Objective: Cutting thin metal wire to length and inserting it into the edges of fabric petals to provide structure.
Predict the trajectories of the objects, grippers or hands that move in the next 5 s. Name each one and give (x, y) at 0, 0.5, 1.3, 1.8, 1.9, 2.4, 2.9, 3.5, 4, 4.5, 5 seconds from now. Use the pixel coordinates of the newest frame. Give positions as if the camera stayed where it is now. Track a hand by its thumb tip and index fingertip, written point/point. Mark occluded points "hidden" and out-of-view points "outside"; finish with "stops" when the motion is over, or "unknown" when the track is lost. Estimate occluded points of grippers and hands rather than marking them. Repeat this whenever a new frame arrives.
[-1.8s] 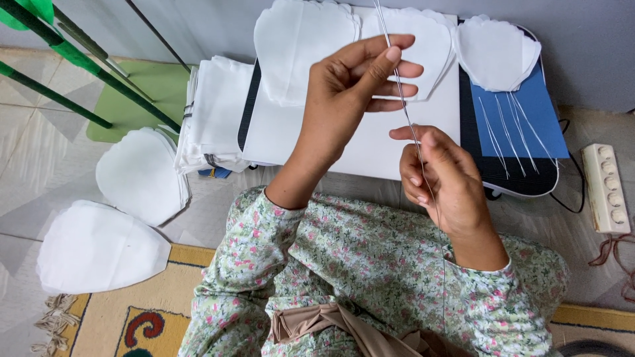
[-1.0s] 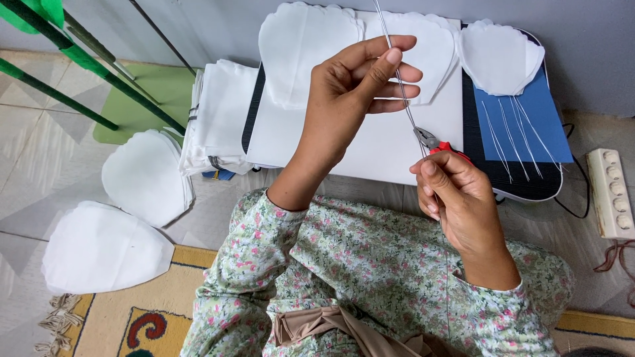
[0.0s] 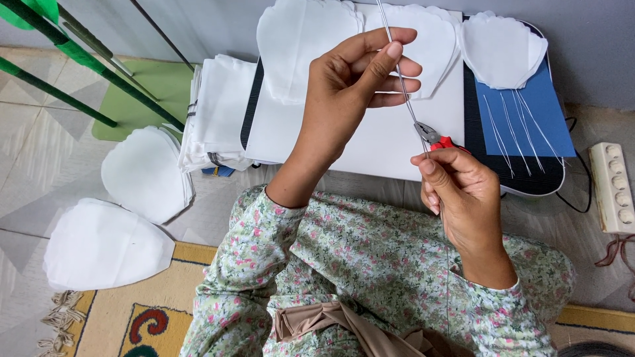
thin silver wires: (407, 99) (408, 103) (407, 104) (397, 105) (398, 104) (395, 103) (391, 100) (393, 93) (391, 99) (392, 105) (389, 107)
left hand: (396, 49)/(412, 37) (396, 50)/(409, 40) (396, 49)/(410, 44) (389, 53)/(404, 47) (388, 51)/(402, 43) (389, 56)/(402, 51) (386, 57)/(395, 55) (389, 57)/(397, 58) (386, 61)/(395, 61) (381, 59)/(390, 58) (377, 60)/(382, 64)
right hand: (424, 163)/(418, 160) (440, 163)/(419, 160) (432, 177)/(431, 170) (429, 175)/(416, 167) (438, 167)/(434, 147) (413, 147)/(403, 136) (407, 137)/(404, 134) (397, 119)/(400, 113) (397, 123)/(397, 122) (415, 155)/(408, 146) (406, 151)/(408, 148)

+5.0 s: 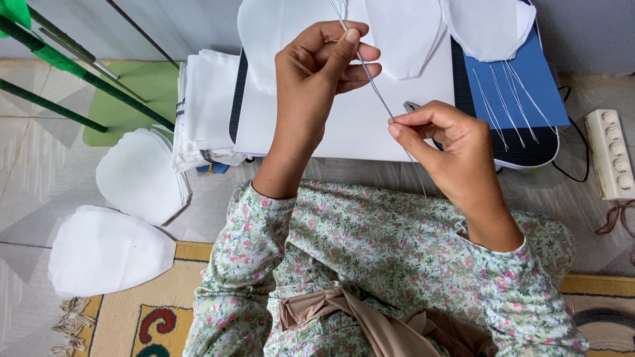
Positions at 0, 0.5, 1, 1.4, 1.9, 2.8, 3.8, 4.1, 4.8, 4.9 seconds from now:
thin silver wires: (372, 83) (377, 83) (370, 82) (375, 83) (372, 85) (370, 85) (383, 95) (377, 95) (372, 101) (367, 99)
left hand: (355, 34)/(361, 39) (360, 38)/(371, 37) (353, 35)/(362, 35) (355, 40)/(361, 48) (351, 40)/(358, 47) (351, 39)/(359, 41) (402, 120)/(419, 107) (396, 114)/(396, 118) (406, 136)/(412, 134) (412, 137)/(411, 138)
right hand: (393, 128)/(395, 125) (397, 98)/(381, 105) (395, 104)/(373, 106) (394, 124)/(393, 125) (396, 132)/(393, 129) (402, 141)/(402, 139) (409, 144)/(414, 140) (415, 147)/(418, 143) (415, 153)/(422, 150) (417, 154)/(421, 150)

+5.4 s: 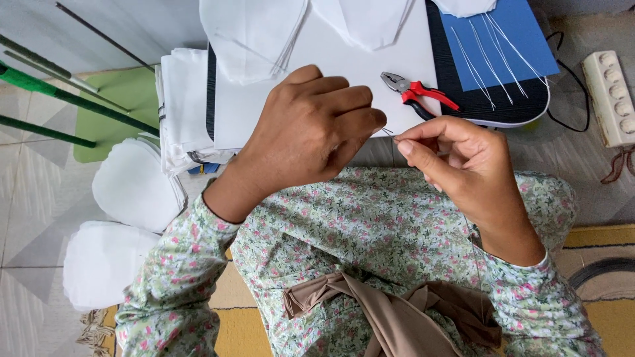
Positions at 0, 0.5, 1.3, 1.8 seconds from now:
thin silver wires: (322, 99) (329, 137) (331, 125) (333, 136)
red and black pliers: (414, 92) (414, 92) (413, 91) (431, 88)
left hand: (370, 119)/(374, 123) (365, 131)/(369, 132) (365, 122)/(367, 128) (361, 135)/(363, 138)
right hand: (404, 147)/(401, 142) (437, 219)/(420, 193) (405, 120)/(428, 83) (437, 97)/(448, 91)

